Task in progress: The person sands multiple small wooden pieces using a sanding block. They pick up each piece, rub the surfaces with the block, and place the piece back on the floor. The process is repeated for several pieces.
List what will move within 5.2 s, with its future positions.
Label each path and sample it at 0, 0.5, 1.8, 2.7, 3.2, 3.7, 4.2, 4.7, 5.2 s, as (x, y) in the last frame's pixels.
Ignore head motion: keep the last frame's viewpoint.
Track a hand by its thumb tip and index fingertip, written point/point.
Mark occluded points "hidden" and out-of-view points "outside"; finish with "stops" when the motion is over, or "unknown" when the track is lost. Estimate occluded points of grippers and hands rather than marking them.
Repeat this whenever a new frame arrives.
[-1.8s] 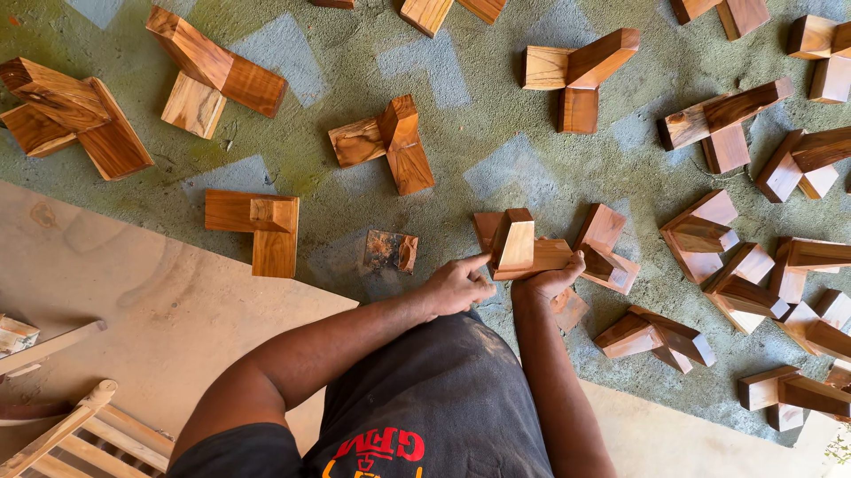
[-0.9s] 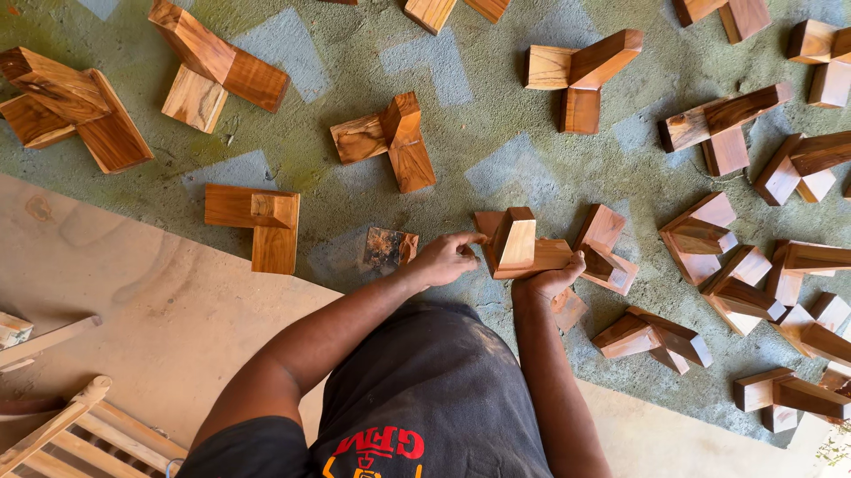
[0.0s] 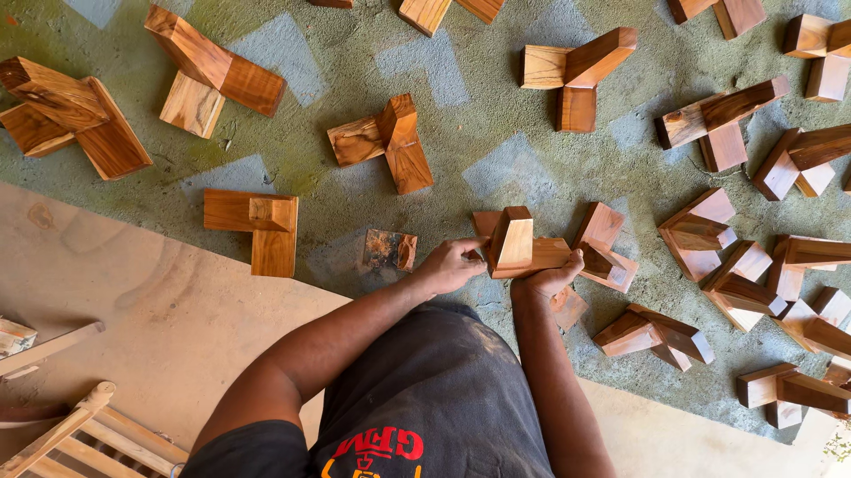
reddish-brown wooden corner leg: (516, 246) (518, 245) (542, 243) (539, 245) (541, 243) (539, 245) (540, 241) (505, 243) (505, 237)
left hand: (491, 265)/(495, 233) (487, 288)/(489, 256) (506, 287)/(527, 254) (510, 287)/(523, 245) (501, 267)/(505, 226) (499, 291)/(518, 263) (438, 224)/(437, 198) (450, 245)/(462, 232) (392, 248)/(401, 230)
right hand: (586, 247)/(564, 235) (588, 247)/(565, 234) (582, 260)/(558, 232) (580, 266)/(556, 236) (579, 260)/(557, 231) (582, 260)/(559, 228) (548, 260)/(574, 222) (500, 266)/(525, 226) (511, 262)/(532, 217)

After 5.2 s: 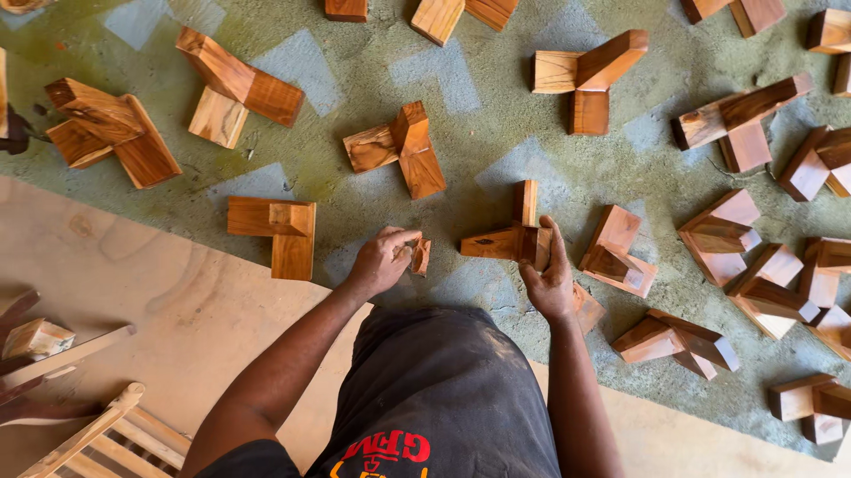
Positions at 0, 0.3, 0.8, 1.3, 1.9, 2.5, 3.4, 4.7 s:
flat sanding block with orange smears: (414, 255) (414, 255) (414, 255) (414, 255) (416, 257) (467, 237) (499, 244) (497, 252)
left hand: (407, 250)/(415, 232) (387, 269)/(400, 241) (382, 267)/(400, 225) (389, 270)/(406, 231) (389, 271)/(403, 227) (446, 254)/(441, 238) (458, 255)/(477, 245) (455, 257)/(480, 246)
right hand: (525, 263)/(546, 218) (520, 253)/(550, 218) (524, 253)/(544, 220) (525, 251)/(542, 220) (523, 252)/(542, 220) (524, 247)/(541, 220) (529, 216)/(532, 210) (524, 220)/(530, 216)

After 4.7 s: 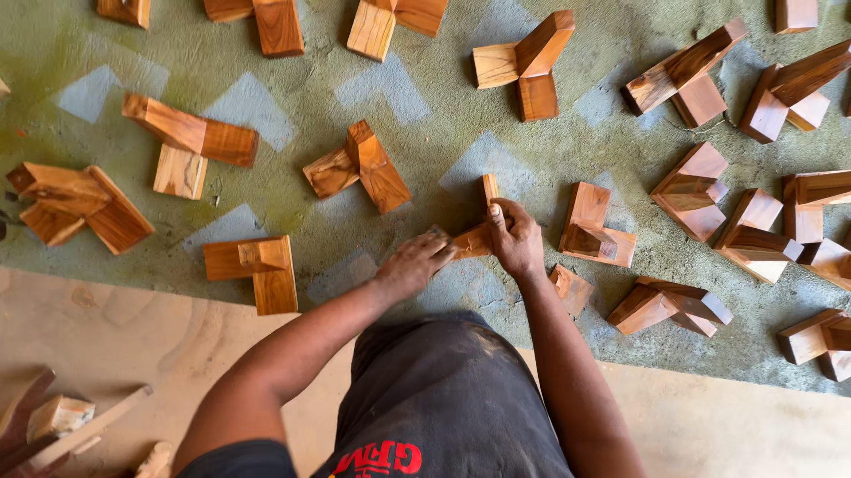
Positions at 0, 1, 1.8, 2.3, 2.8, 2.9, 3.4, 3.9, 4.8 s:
reddish-brown wooden corner leg: (481, 234) (480, 235) (478, 236) (481, 234) (480, 234) (481, 235) (499, 262) (509, 264) (537, 197)
flat sanding block with orange smears: (437, 240) (431, 245) (436, 252) (438, 235) (434, 248) (427, 253) (390, 251) (395, 244) (370, 260)
left hand: (433, 256)/(456, 241) (429, 256)/(447, 242) (437, 252)/(453, 250) (438, 238)/(455, 230) (436, 261)/(449, 254) (428, 266)/(441, 259) (388, 248)/(398, 238) (391, 243)/(401, 232) (359, 259)/(369, 248)
right hand: (489, 207)/(496, 202) (490, 206)/(496, 201) (492, 209)/(498, 205) (493, 207)/(497, 205) (492, 206)/(497, 203) (491, 209)/(496, 206) (501, 297)/(525, 274) (506, 292)/(507, 296) (435, 222)/(456, 190)

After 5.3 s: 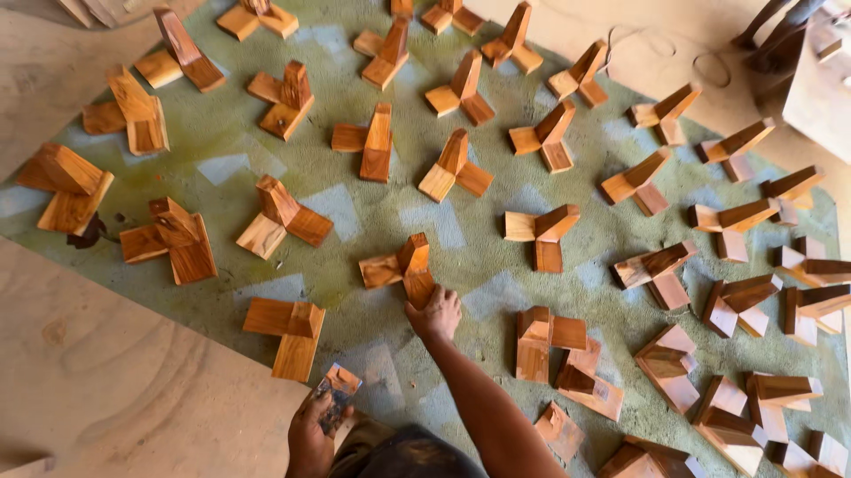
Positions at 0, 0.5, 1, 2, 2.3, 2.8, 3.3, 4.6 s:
orange-grained wooden corner leg: (406, 268) (447, 370) (477, 400) (408, 355) (404, 364) (418, 374) (447, 383) (464, 381)
flat sanding block with orange smears: (335, 394) (356, 375) (400, 447) (322, 359) (312, 347) (356, 365) (355, 366) (353, 356)
left hand: (322, 393)/(335, 381) (348, 369)/(358, 357) (390, 444)/(398, 430) (313, 353)/(328, 345) (302, 341)/(319, 336) (346, 360)/(359, 353) (356, 354)/(361, 353) (368, 387)/(370, 349)
right hand: (404, 305)/(440, 280) (472, 387)/(461, 341) (499, 414)/(507, 391) (418, 389)/(427, 373) (392, 414)/(421, 383) (397, 401)/(457, 367) (438, 414)/(484, 368) (454, 396)/(454, 388)

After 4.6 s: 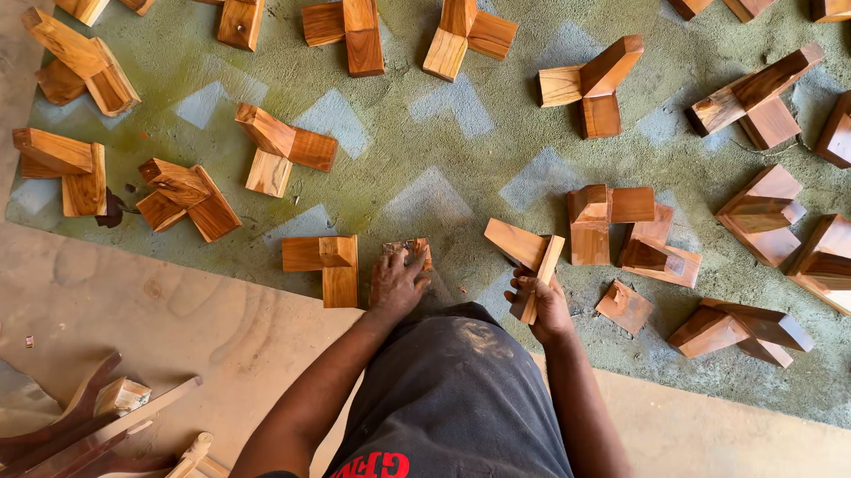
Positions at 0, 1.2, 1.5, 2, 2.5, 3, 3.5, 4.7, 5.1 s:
orange-grained wooden corner leg: (532, 260) (521, 279) (525, 277) (529, 277) (523, 278) (539, 288) stops
left hand: (431, 284)/(424, 247) (526, 281)/(535, 252) (529, 285)/(542, 253) (515, 306)/(529, 280) (483, 285)/(488, 261) (519, 317)/(531, 286) (525, 322)/(543, 287) (515, 320)/(539, 288) (501, 330)/(522, 312)
right hand: (524, 278)/(522, 269) (514, 296)/(516, 272) (518, 296)/(518, 272) (560, 281)/(519, 275) (586, 274)/(542, 250) (610, 266)/(558, 254) (610, 267)/(559, 251) (613, 269)/(559, 254) (615, 269)/(566, 249)

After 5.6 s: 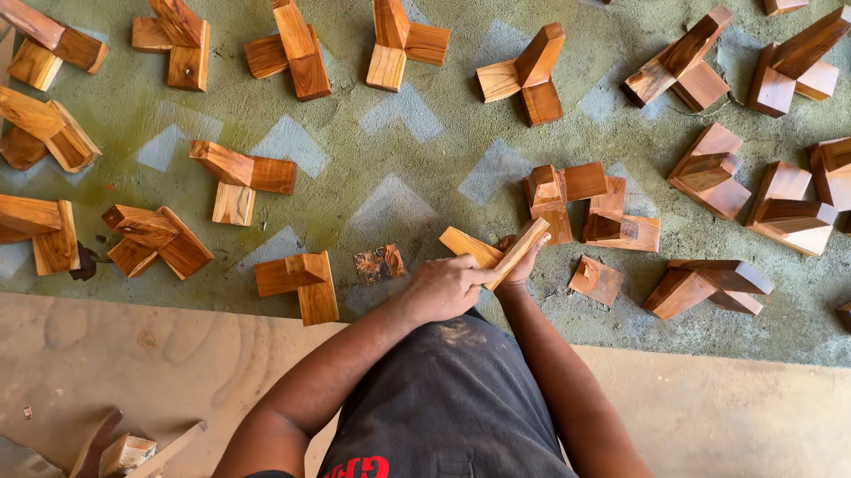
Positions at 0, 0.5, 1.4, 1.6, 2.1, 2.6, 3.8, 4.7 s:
orange-grained wooden corner leg: (500, 256) (500, 254) (495, 251) (479, 252) (462, 256) (461, 254) (471, 255) (514, 265)
left hand: (478, 283)/(497, 274) (470, 284)/(494, 283) (452, 268)/(467, 254) (447, 268)/(460, 254) (458, 259)/(478, 243) (455, 267)/(473, 267) (446, 285)/(461, 261) (415, 274)/(422, 256)
right hand: (562, 225)/(528, 210) (563, 225)/(522, 222) (547, 226)/(500, 222) (503, 215)/(455, 232) (489, 237)/(448, 240) (490, 233)/(448, 242) (491, 230)/(461, 252) (528, 222)/(488, 227)

